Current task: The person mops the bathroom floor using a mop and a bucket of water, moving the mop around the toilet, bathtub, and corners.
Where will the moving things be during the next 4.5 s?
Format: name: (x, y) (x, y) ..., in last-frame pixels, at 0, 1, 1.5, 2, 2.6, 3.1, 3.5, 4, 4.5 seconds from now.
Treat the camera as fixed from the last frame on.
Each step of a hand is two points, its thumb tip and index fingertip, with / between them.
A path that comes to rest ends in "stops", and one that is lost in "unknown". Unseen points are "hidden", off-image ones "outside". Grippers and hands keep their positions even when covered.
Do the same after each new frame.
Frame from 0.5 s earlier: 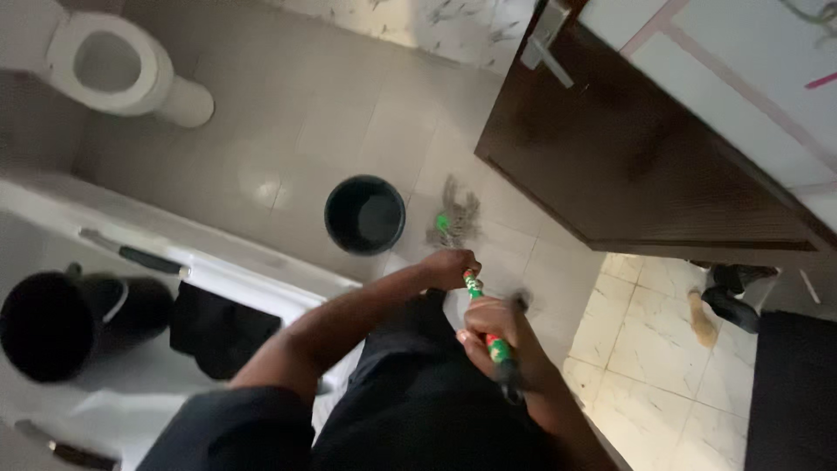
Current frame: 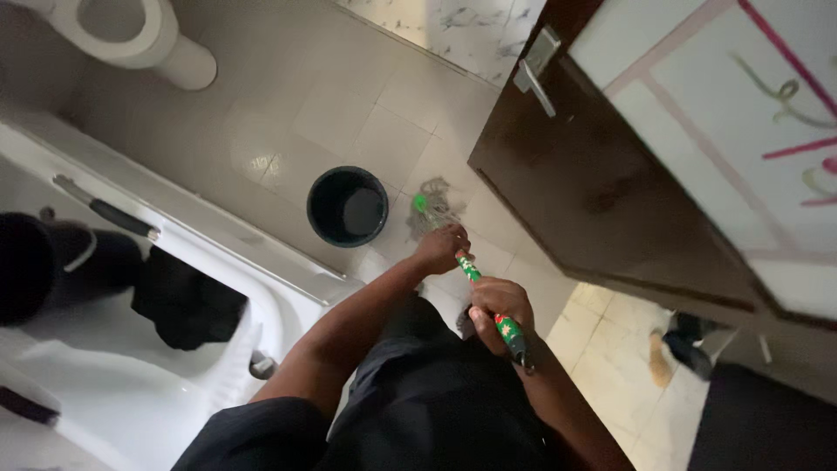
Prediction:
string mop with green patterned handle: (460, 258) (491, 278) (480, 252) (469, 226) (435, 158) (406, 126) (386, 126) (363, 104) (346, 103)
left hand: (471, 260)/(465, 253) (501, 269)/(489, 266) (487, 238)/(474, 238) (481, 222)/(481, 216) (441, 176)/(444, 164) (448, 152)/(437, 154) (431, 158)/(425, 159) (404, 130)/(397, 133) (387, 124)/(379, 131)
right hand: (472, 312)/(484, 317) (515, 346)/(538, 339) (508, 324)/(530, 322) (487, 300)/(508, 298) (440, 183)/(458, 189) (424, 146)/(432, 159) (414, 142)/(419, 152) (371, 92)/(378, 103) (361, 123)/(381, 125)

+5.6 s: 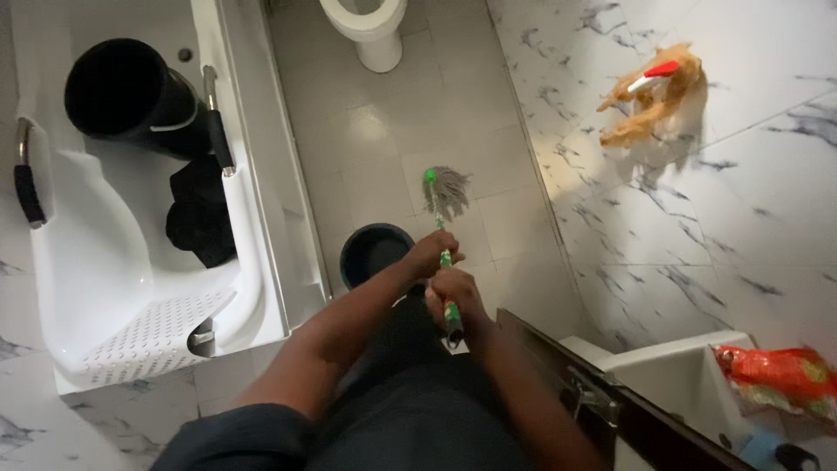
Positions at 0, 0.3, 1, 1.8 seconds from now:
string mop with green patterned handle: (442, 242) (440, 231) (460, 172) (478, 144)
left hand: (461, 258)/(451, 254) (455, 247)/(444, 243) (474, 202)/(465, 197) (491, 178)/(485, 174)
right hand: (430, 291)/(439, 296) (425, 280)/(432, 282) (447, 209)/(459, 218) (469, 195)/(480, 192)

